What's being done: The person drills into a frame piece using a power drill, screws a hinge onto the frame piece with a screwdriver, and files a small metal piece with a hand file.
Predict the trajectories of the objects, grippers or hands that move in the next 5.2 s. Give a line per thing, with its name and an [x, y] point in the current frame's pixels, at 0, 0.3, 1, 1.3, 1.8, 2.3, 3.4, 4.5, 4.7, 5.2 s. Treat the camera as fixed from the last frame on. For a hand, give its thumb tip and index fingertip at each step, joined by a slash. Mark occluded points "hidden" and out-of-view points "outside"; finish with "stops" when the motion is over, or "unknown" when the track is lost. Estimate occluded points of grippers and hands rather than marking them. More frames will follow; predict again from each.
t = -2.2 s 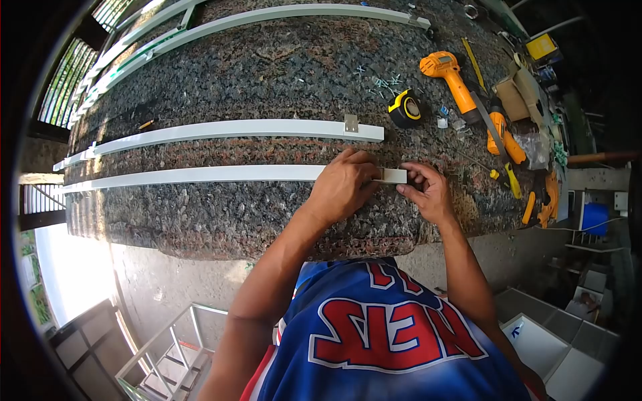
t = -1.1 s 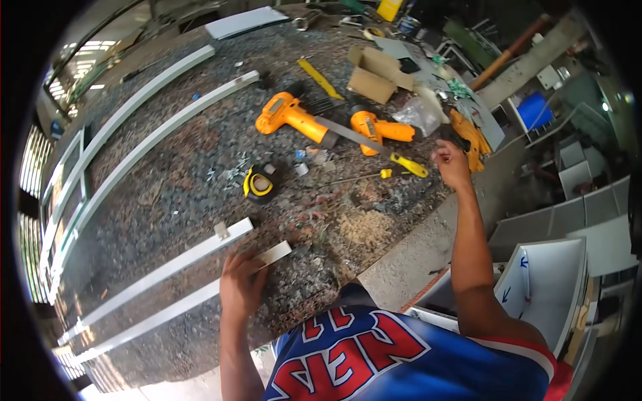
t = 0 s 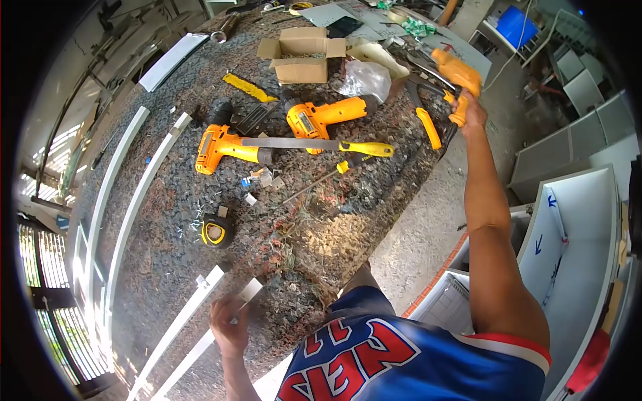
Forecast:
yellow corded power drill: [459, 80] [542, 92] [418, 103] [245, 279] [232, 299] [227, 308] [223, 311] [190, 305] [193, 305] [237, 331]
right hand: [466, 88]/[463, 91] [538, 117]/[525, 97] [497, 287]/[467, 134] [274, 369]/[206, 262] [242, 356]/[195, 291] [231, 357]/[190, 300] [235, 347]/[194, 302] [195, 335]/[184, 308] [196, 329]/[181, 306] [257, 357]/[207, 318]

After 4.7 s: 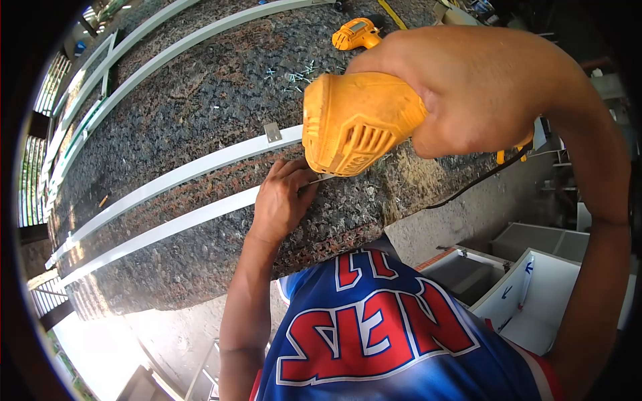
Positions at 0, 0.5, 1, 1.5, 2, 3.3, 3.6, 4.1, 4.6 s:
yellow corded power drill: [361, 120] [390, 182] [389, 202] [384, 187] [372, 175] [519, 136] [515, 138] [512, 144] [525, 146]
right hand: [431, 134]/[377, 103] [468, 205]/[396, 140] [449, 233]/[402, 162] [462, 212]/[392, 146] [454, 191]/[384, 130] [527, 145]/[517, 137] [518, 141]/[506, 153] [519, 148]/[522, 159] [476, 95]/[476, 86]

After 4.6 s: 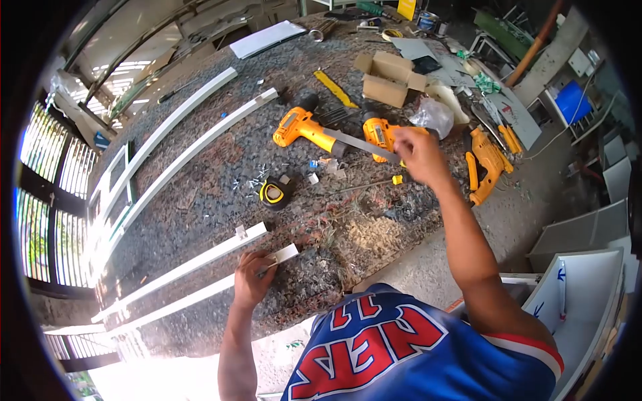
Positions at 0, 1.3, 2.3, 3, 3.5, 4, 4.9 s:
black and yellow screwdriver: [396, 179] hidden [395, 179] [321, 176] [317, 179] [315, 181] [324, 171]
right hand: [397, 144]/[396, 134] [339, 181]/[337, 175] [345, 188]/[347, 188] [322, 124]/[317, 123] [322, 103]/[309, 103] [313, 108]/[301, 109] [321, 195]/[317, 168]

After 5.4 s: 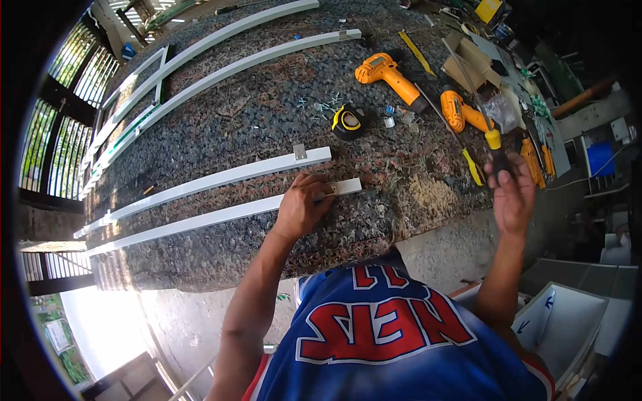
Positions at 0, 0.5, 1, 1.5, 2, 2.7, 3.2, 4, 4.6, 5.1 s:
black and yellow screwdriver: [492, 136] [476, 155] [352, 163] [338, 166] [336, 167] [337, 176] [345, 183] [354, 191] stops
right hand: [503, 175]/[505, 147] [525, 162]/[546, 123] [368, 158]/[372, 102] [348, 165]/[347, 115] [347, 167]/[345, 119] [345, 175]/[341, 133] [369, 194]/[367, 155] [391, 215]/[377, 180] [406, 216]/[382, 183] [397, 215]/[374, 176]

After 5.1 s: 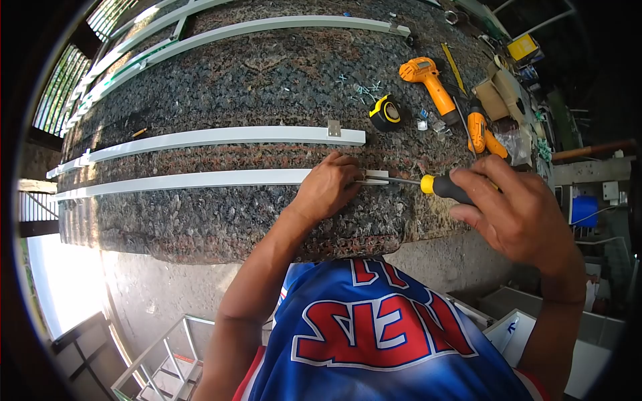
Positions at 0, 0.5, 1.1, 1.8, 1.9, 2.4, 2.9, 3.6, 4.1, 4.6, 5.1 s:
right hand: [464, 219]/[460, 179] [452, 220]/[449, 173] [454, 215]/[458, 175] [451, 215]/[460, 178] [448, 215]/[456, 173] [456, 231]/[459, 190] [450, 207]/[459, 173] [448, 205]/[464, 181] [444, 213]/[457, 185] [449, 186]/[466, 162] [439, 189]/[452, 164]

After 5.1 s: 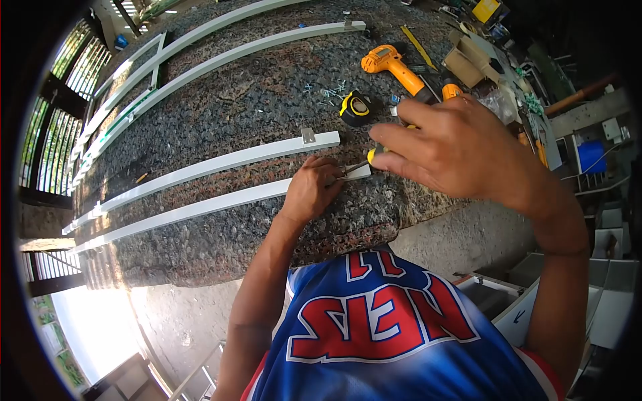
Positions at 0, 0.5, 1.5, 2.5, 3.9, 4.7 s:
black and yellow screwdriver: [374, 156] [370, 158] [378, 140] [360, 136] [375, 155] [375, 155]
right hand: [384, 165]/[394, 138] [388, 170]/[388, 143] [387, 139]/[390, 88] [368, 149]/[368, 98] [353, 183]/[347, 171] [345, 181]/[342, 172]

